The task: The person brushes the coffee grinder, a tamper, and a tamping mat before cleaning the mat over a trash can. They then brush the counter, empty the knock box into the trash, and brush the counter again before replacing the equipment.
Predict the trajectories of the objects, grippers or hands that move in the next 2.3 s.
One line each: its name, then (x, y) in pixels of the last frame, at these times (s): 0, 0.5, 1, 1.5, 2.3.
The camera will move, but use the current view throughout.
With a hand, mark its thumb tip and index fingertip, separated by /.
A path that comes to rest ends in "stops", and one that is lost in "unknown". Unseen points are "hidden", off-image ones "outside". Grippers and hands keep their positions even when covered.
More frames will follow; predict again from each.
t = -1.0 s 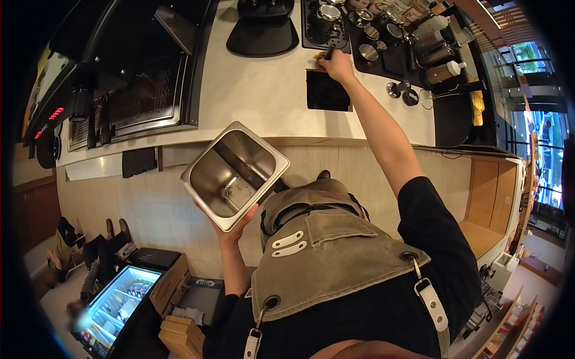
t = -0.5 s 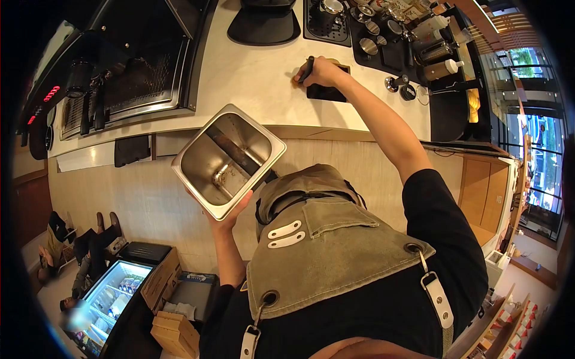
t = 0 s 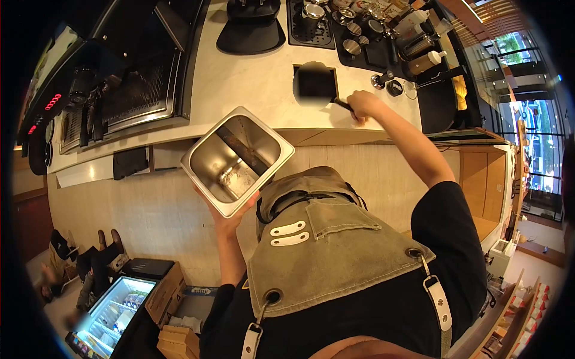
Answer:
stainless steel knock box: (237, 161) (240, 167) (255, 155) (251, 155) (228, 170)
small black-handled brush: (347, 108) (321, 59) (354, 84) (352, 96) (281, 116)
left hand: (255, 194)/(205, 168) (260, 203)/(211, 175) (269, 192)/(224, 159) (264, 192)/(215, 158) (248, 202)/(202, 177)
right hand: (353, 117)/(351, 112) (319, 66)/(315, 59) (347, 89)/(346, 84) (335, 104)/(335, 102) (283, 125)/(274, 119)

